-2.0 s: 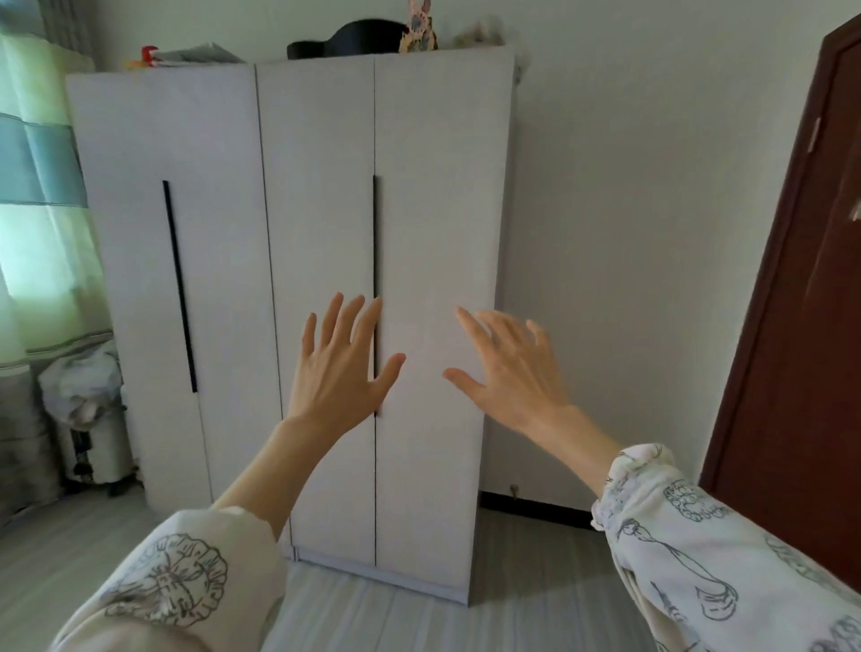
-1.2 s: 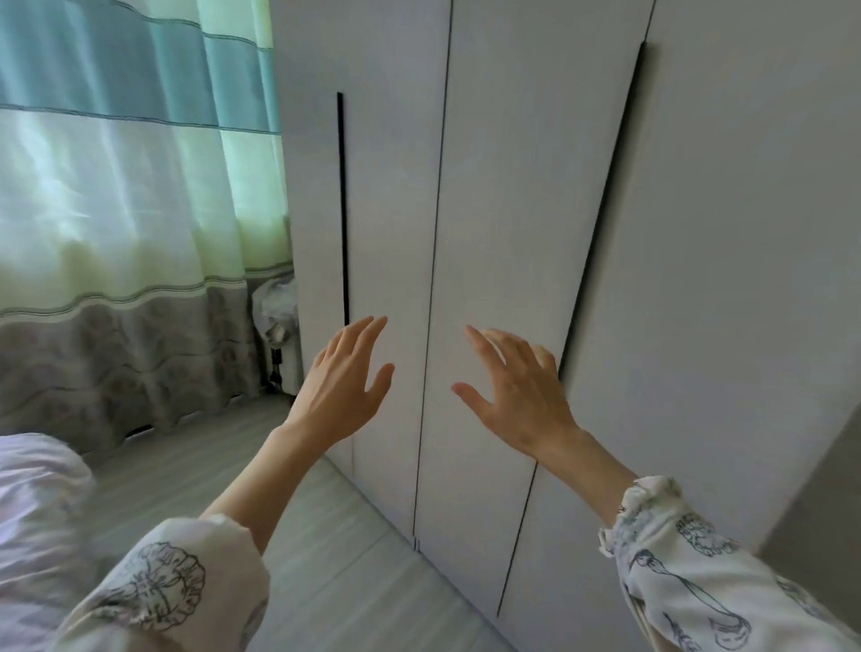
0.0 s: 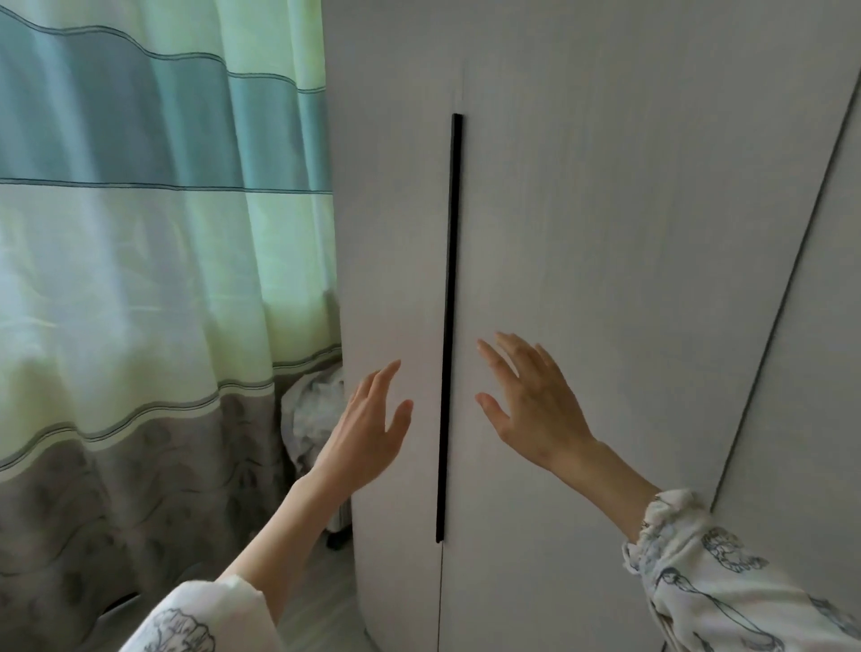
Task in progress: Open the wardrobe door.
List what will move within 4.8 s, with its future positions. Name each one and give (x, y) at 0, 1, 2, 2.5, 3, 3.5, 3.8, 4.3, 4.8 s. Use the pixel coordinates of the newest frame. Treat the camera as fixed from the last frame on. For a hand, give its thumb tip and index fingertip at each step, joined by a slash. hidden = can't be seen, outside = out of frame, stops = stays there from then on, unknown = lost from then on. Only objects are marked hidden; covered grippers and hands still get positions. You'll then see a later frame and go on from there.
wardrobe door with long black handle: (393, 323) (397, 277) (317, 299) (230, 307) (214, 296) (205, 277) stops
plain wardrobe door without handle: (619, 323) (619, 323) (619, 323) (619, 323) (619, 323) (619, 323) (619, 323) (625, 294) (599, 300)
left hand: (411, 400)/(397, 356) (438, 287)/(452, 261) (277, 300)/(292, 273) (158, 284)/(162, 266) (112, 277)/(134, 265) (168, 313)/(176, 298) (286, 327)/(302, 312) (452, 281)/(453, 246) (430, 287)/(434, 238)
right hand: (478, 390)/(479, 338) (472, 302)/(472, 257) (299, 324)/(314, 303) (179, 321)/(191, 300) (132, 306)/(162, 289) (213, 326)/(238, 319) (337, 333)/(363, 315) (482, 321)/(500, 267) (479, 332)/(493, 271)

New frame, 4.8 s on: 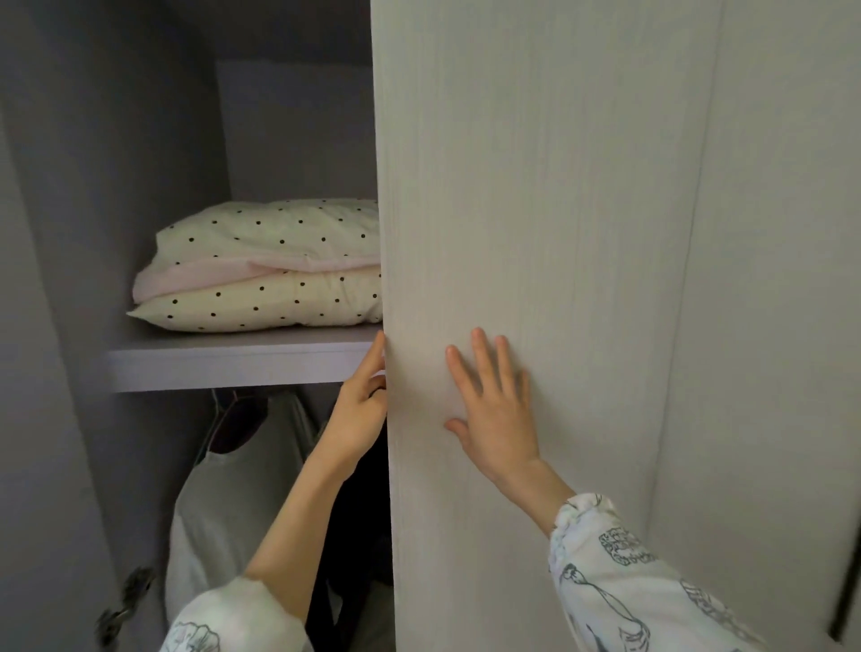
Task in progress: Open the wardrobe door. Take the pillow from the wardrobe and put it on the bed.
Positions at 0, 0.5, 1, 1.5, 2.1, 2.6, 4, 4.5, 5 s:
plain wardrobe door without handle: (531, 350) (563, 437) (669, 487) (811, 527) outside stops
polka-dot pillow with pink underside: (289, 239) (289, 239) (289, 239) (289, 239) (289, 239) (289, 239) (373, 228) (374, 219) (372, 191)
left hand: (386, 389)/(399, 322) (430, 519)/(469, 412) outside/(847, 555) outside outside (432, 442)/(451, 412) (364, 252)/(357, 194) (346, 229)/(351, 194) (328, 200)/(338, 166)
right hand: (447, 423)/(452, 347) (509, 531)/(519, 444) outside/(790, 647) outside outside (519, 421)/(509, 390) (389, 238)/(396, 193) (417, 224)/(401, 202) (424, 184)/(402, 161)

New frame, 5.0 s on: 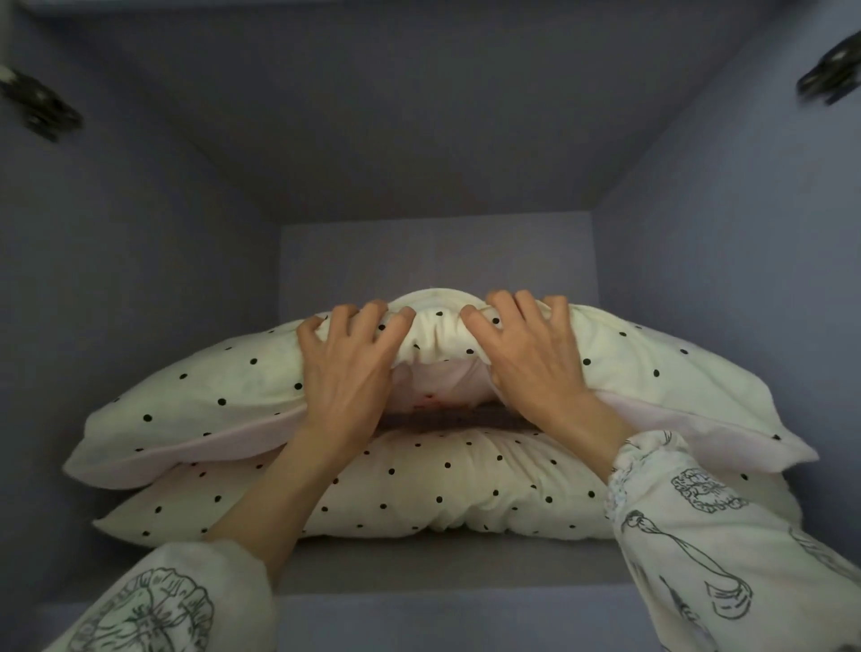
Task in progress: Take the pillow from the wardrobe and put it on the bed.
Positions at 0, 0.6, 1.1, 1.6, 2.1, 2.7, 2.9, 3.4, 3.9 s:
polka-dot pillow with pink underside: (437, 350) (453, 475) (456, 524) (454, 534) (470, 552) (473, 620) outside (494, 646) (486, 642)
left hand: (377, 364)/(393, 321) (308, 517)/(372, 442) outside/(438, 578) outside/(421, 518) (390, 495)/(376, 417) outside/(383, 630) (459, 600)/(424, 492) (450, 584)/(412, 477) (405, 504)/(347, 422)
right hand: (509, 337)/(478, 310) (612, 515)/(547, 438) outside/(559, 624) outside outside/(583, 651) (744, 519)/(679, 440) (762, 523)/(667, 441) (702, 592)/(721, 513) (658, 588)/(759, 549)

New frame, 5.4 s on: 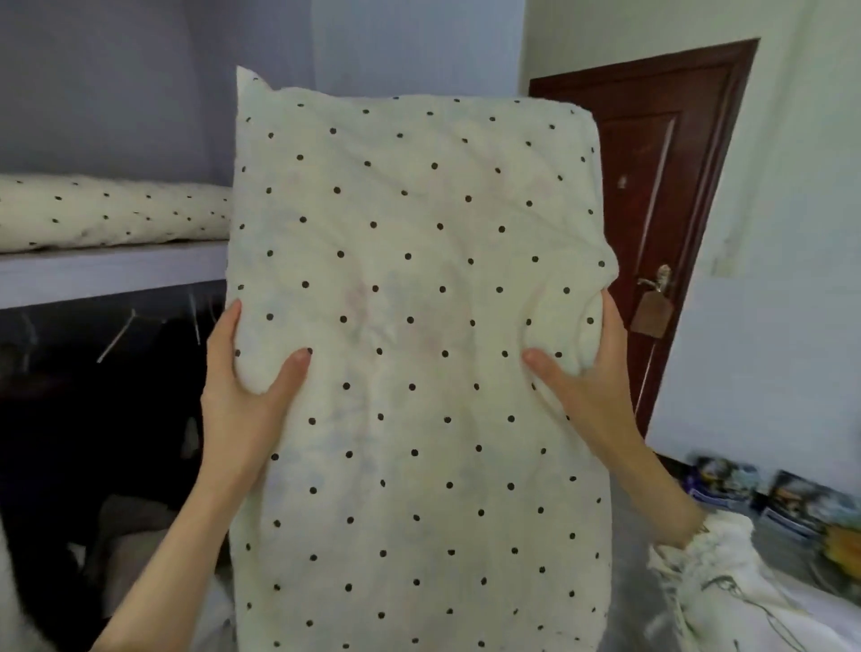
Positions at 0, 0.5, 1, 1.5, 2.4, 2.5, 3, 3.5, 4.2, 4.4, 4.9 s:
polka-dot pillow with pink underside: (420, 383) (765, 428) (764, 345) (766, 316) outside outside outside outside outside outside hidden
left hand: (300, 351)/(235, 300) (657, 380)/(610, 322) (695, 313)/(665, 279) (719, 286)/(698, 263) (835, 280)/(829, 261) (855, 282)/(851, 263) outside outside outside outside unknown
right hand: (525, 349)/(591, 283) outside outside (853, 308)/outside outside outside outside outside unknown

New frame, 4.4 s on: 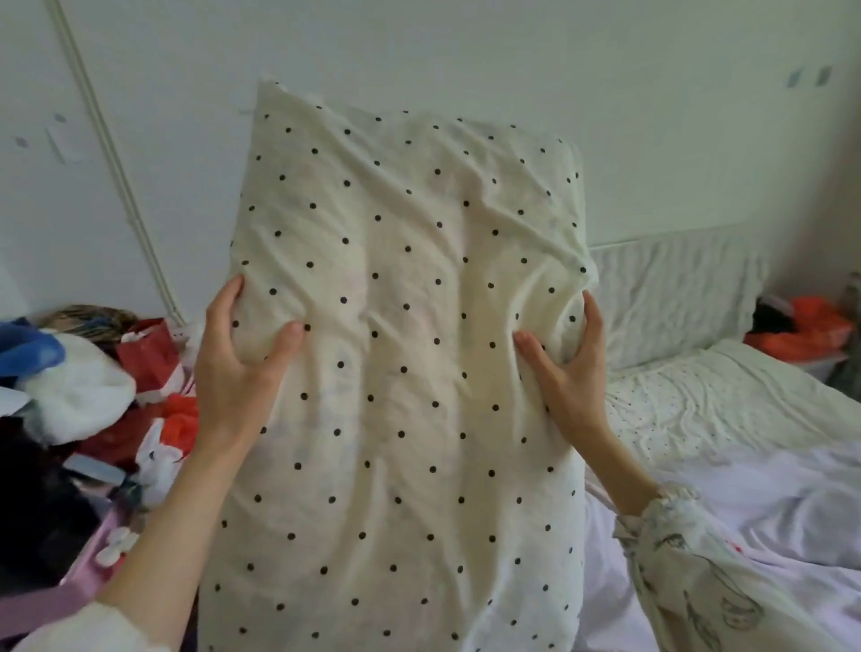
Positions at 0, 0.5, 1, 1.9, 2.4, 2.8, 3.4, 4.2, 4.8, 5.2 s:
polka-dot pillow with pink underside: (406, 383) (489, 296) (530, 311) (526, 407) (529, 395) (528, 403) (526, 401) (551, 400) (526, 392) (523, 395)
left hand: (298, 323)/(240, 271) (443, 247)/(419, 222) (505, 271)/(496, 254) (527, 372)/(522, 365) (542, 359)/(538, 361) (520, 370)/(518, 362) (496, 374)/(493, 368) (562, 358)/(561, 353) (518, 390)/(528, 384) (493, 410)/(503, 410)
right hand: (518, 331)/(583, 287) (560, 273)/(608, 257) (582, 299)/(626, 295) (566, 423)/(590, 435) (568, 414)/(579, 424) (555, 425)/(561, 449) (544, 420)/(555, 442) (600, 399)/(622, 413) (510, 408)/(536, 409) (491, 417)/(513, 424)

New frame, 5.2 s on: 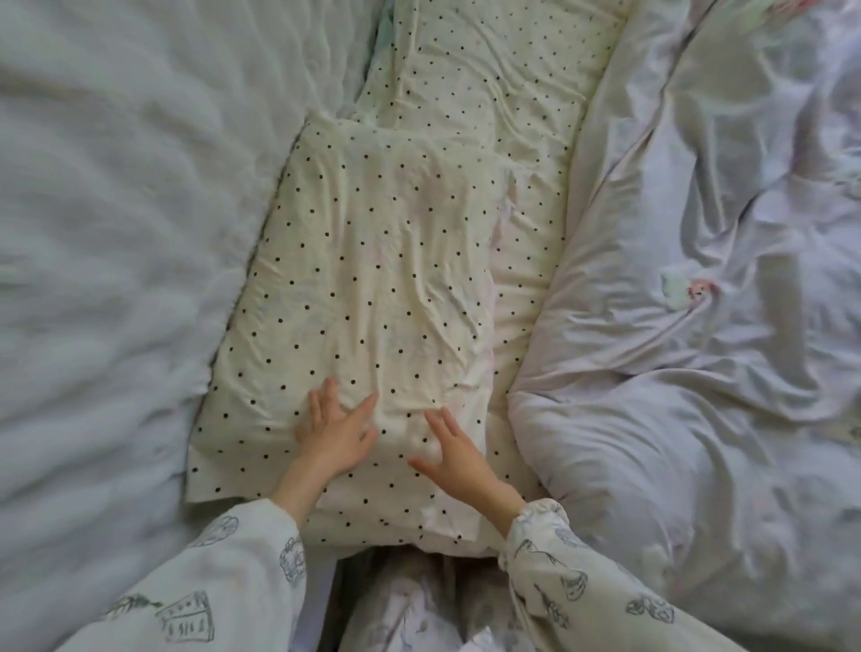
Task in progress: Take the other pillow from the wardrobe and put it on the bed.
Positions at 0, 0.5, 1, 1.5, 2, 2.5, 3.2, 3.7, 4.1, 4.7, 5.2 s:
left hand: (374, 422)/(373, 389) (720, 524)/(700, 479) outside outside outside outside outside outside outside outside outside
right hand: (407, 456)/(425, 405) (780, 565)/(775, 531) outside outside outside outside outside outside outside outside unknown

